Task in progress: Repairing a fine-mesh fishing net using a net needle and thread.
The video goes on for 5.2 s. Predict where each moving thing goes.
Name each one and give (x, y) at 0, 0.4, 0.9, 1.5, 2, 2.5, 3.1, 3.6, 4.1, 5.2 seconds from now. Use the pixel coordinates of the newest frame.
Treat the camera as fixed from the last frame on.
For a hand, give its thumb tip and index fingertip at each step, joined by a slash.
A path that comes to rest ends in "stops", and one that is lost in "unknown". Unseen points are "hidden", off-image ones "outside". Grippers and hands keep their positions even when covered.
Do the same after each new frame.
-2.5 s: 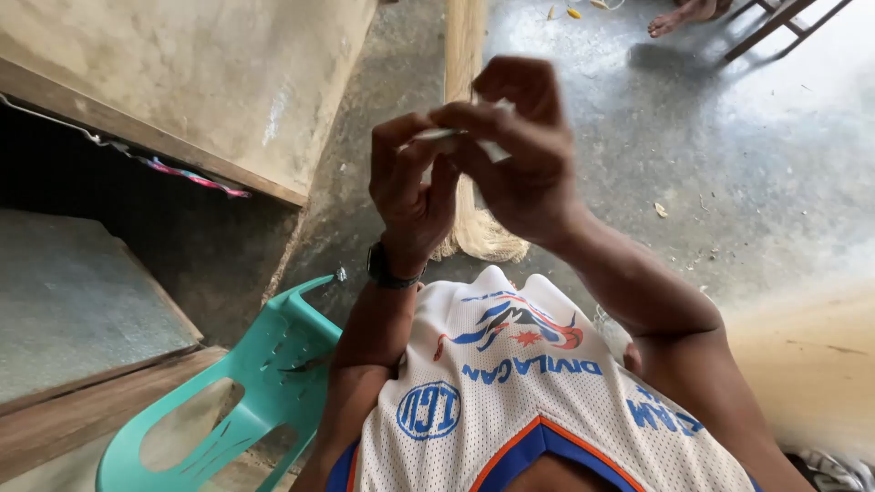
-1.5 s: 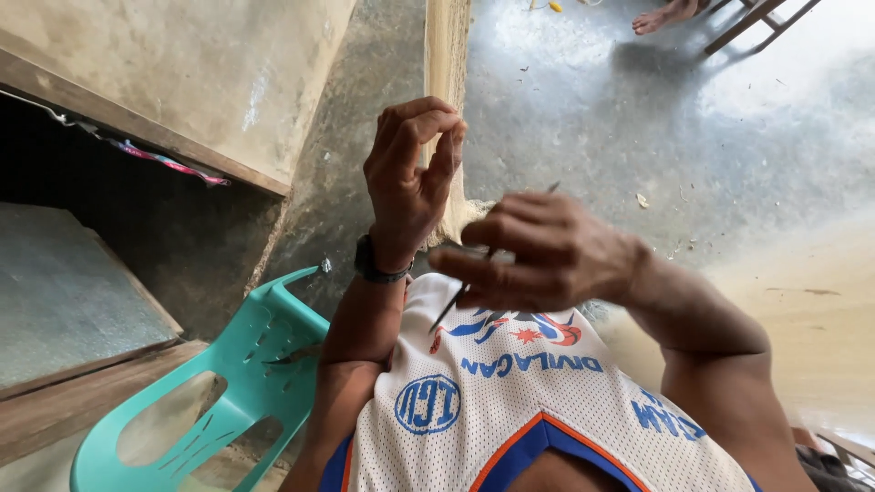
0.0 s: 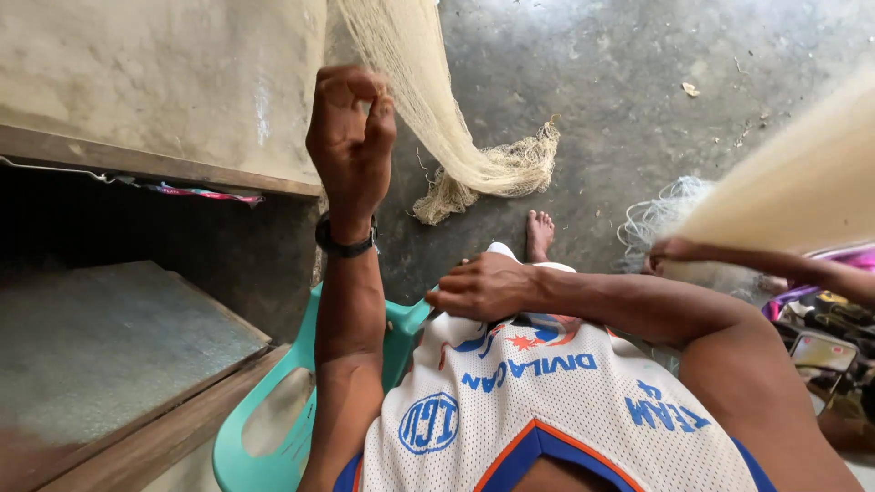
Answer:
cream fine-mesh fishing net: (440, 130) (428, 127) (392, 126) (368, 137) (352, 134) (360, 141) (391, 114) (388, 132) (393, 126) (313, 171)
slim grey net needle with thread: (440, 303) (390, 376) (395, 391) (407, 388) (405, 373) (412, 384) (415, 372) (423, 375) (423, 386) (448, 319)
left hand: (384, 97)/(380, 98) (352, 92)/(340, 73) (321, 114)/(328, 112) (273, 127)/(256, 122) (205, 121)/(205, 127) (210, 124)/(213, 128) (330, 95)/(341, 94) (273, 97)/(267, 68) (300, 95)/(305, 96) (177, 202)/(170, 179)
right hand: (436, 309)/(430, 298) (387, 361)/(384, 355) (388, 373)/(388, 367) (403, 372)/(398, 365) (408, 365)/(387, 362) (414, 382)/(399, 363) (420, 369)/(402, 349) (421, 364)/(409, 354) (420, 368)/(412, 362) (452, 314)/(434, 310)

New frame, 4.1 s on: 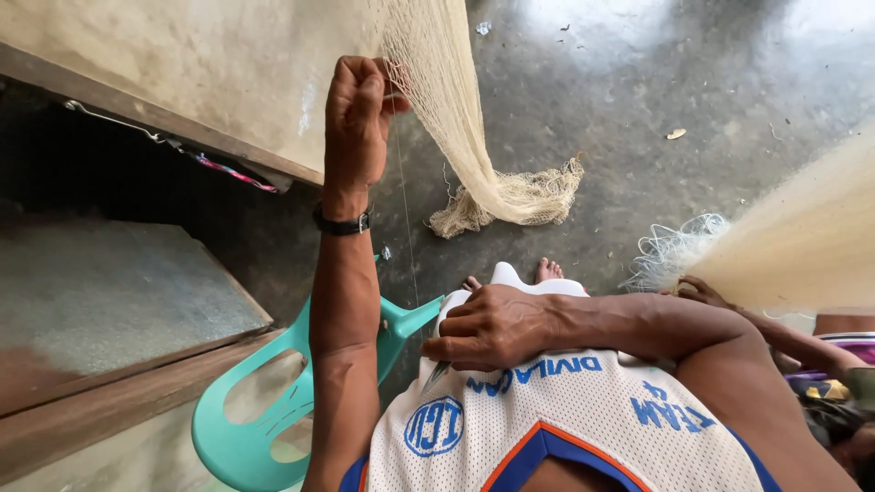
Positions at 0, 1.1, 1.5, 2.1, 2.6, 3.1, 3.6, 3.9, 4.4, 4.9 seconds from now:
cream fine-mesh fishing net: (454, 123) (376, 149) (344, 177) (372, 169) (375, 162) (363, 169) (353, 197) (349, 200) (312, 100) (328, 166)
slim grey net needle with thread: (436, 376) (467, 319) (551, 280) (397, 456) (350, 487) (374, 368) (319, 152) (302, 161) (262, 264) (354, 250)
left hand: (375, 80)/(380, 82) (249, 153)/(244, 133) (238, 177)/(229, 176) (288, 162)/(258, 136) (282, 148)/(272, 137) (268, 179)/(270, 162) (247, 202)/(268, 188) (250, 212)/(264, 189) (287, 185)/(293, 184) (249, 192)/(260, 172)
right hand: (435, 357)/(430, 350) (471, 315)/(455, 308) (534, 280)/(521, 293) (405, 458)/(369, 429) (369, 464)/(338, 452) (398, 403)/(355, 385) (329, 152)/(333, 133) (310, 153)/(314, 137) (280, 219)/(254, 226) (373, 233)/(345, 230)

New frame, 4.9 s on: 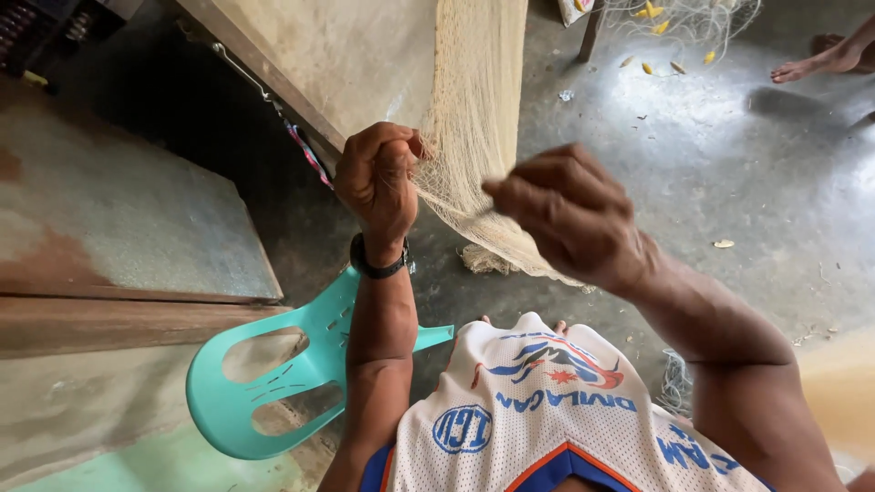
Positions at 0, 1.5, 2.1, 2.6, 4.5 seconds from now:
cream fine-mesh fishing net: (472, 144) (505, 91) (500, 150) (507, 147) (491, 142)
slim grey net needle with thread: (485, 210) (445, 167) (586, 195) (605, 145) (792, 269)
left hand: (400, 143)/(409, 133) (423, 154)/(430, 145) (443, 140)/(447, 125) (450, 148)/(451, 130) (468, 136)/(450, 108)
right hand: (507, 202)/(487, 191) (467, 188)/(461, 141) (808, 148)/(760, 128) (568, 189)/(556, 187) (869, 206)/outside

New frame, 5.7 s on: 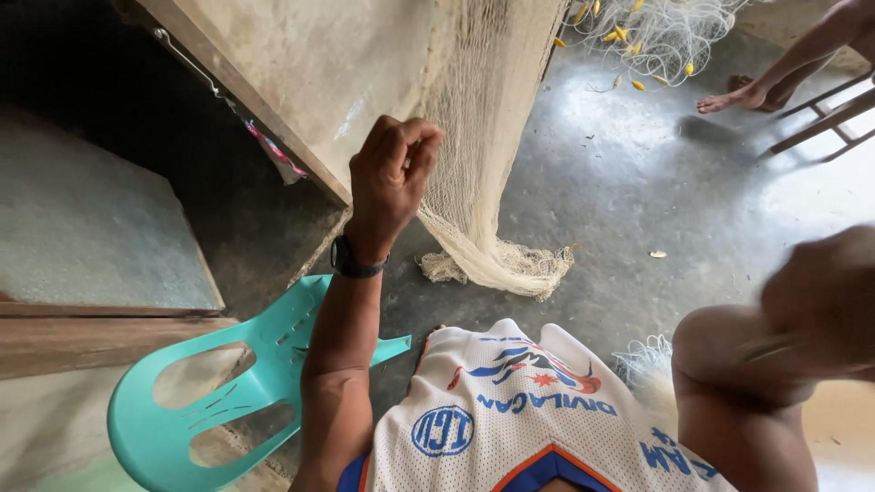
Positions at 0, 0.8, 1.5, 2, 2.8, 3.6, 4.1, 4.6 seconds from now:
cream fine-mesh fishing net: (472, 157) (492, 145) (497, 148) (481, 161) (467, 168) (503, 166) (489, 166) (502, 169)
slim grey net needle with thread: (768, 350) (248, 444) (190, 477) (490, 106) (453, 89) (682, 123) (596, 252) (422, 415)
left hand: (432, 135)/(429, 130) (388, 100)/(400, 88) (404, 106)/(402, 96) (369, 101)/(360, 97) (408, 117)/(400, 117) (467, 140)/(472, 142) (421, 121)/(431, 120) (410, 118)/(410, 105)
right hand: (712, 250)/(762, 275) (286, 450)/(242, 406) (244, 471)/(169, 433) (487, 131)/(483, 98) (450, 108)/(465, 107) (761, 127)/(752, 91) (588, 259)/(584, 229) (441, 406)/(408, 377)

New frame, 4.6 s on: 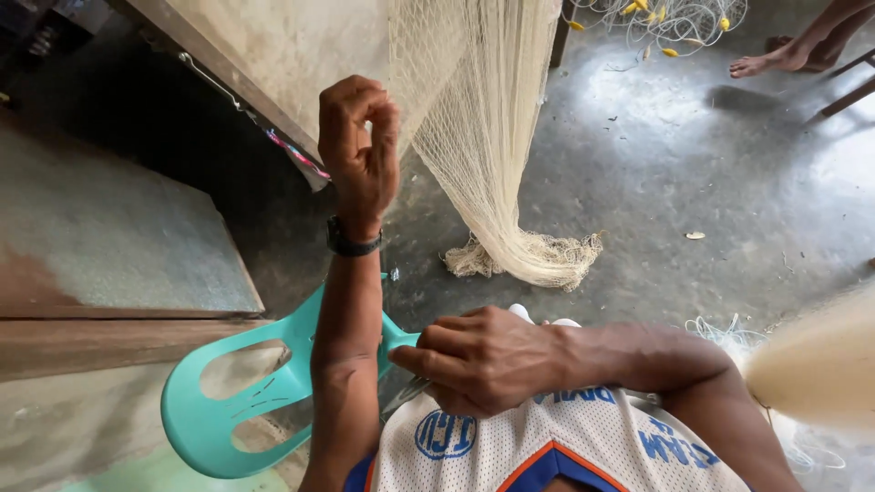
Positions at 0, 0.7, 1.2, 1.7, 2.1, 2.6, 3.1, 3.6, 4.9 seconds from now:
cream fine-mesh fishing net: (481, 150) (473, 168) (486, 57) (477, 150) (472, 147) (468, 142) (480, 164) (484, 151) (501, 149)
slim grey net needle with thread: (410, 390) (454, 108) (386, 128) (658, 236) (608, 287) (499, 321) (497, 319) (466, 342) (388, 399)
left hand: (387, 108)/(387, 96) (379, 112)/(393, 105) (410, 108)/(410, 114) (407, 112)/(416, 116) (404, 125)/(405, 105) (416, 118)/(400, 101) (464, 142)/(453, 130) (444, 136)/(442, 135) (435, 135)/(426, 123)
right hand: (428, 381)/(397, 354) (460, 117)/(476, 111) (418, 135)/(404, 115) (691, 176)/(683, 189) (573, 299)/(558, 300) (518, 327)/(504, 320) (505, 321)/(496, 313) (469, 336)/(464, 330) (401, 383)/(425, 379)

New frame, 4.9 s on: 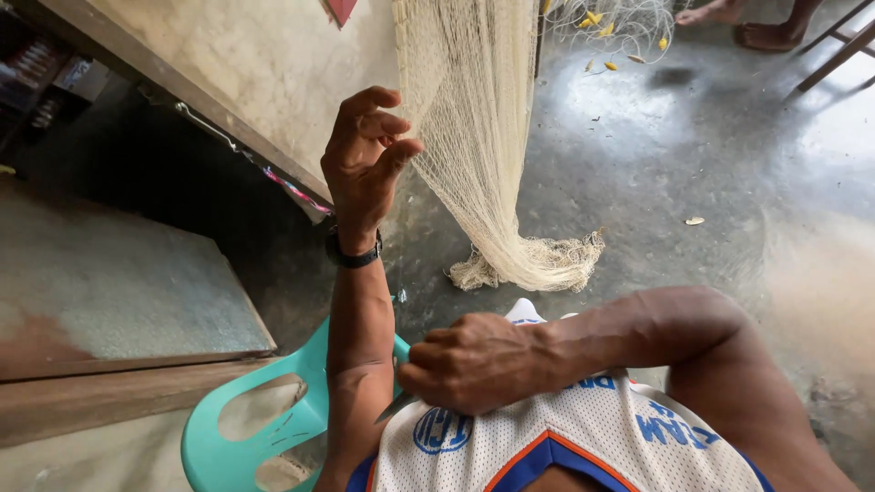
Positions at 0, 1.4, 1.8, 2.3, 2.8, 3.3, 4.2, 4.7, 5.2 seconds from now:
cream fine-mesh fishing net: (476, 150) (496, 210) (499, 154) (498, 152) (497, 137) (493, 135) stops
slim grey net needle with thread: (398, 405) (433, 78) (564, 72) (481, 124) (489, 85) (485, 86) (483, 90) (485, 89) (482, 96)
left hand: (413, 145)/(404, 136) (447, 101)/(447, 109) (470, 94)/(472, 99) (451, 96)/(460, 96) (438, 94)/(446, 100) (436, 97)/(446, 102) stops
right hand: (409, 387)/(432, 382) (465, 99)/(451, 65) (572, 75)/(550, 49) (504, 126)/(487, 106) (508, 87)/(495, 63) (504, 90)/(488, 65) (505, 91)/(486, 67) (504, 90)/(485, 68) (501, 96)/(482, 73)

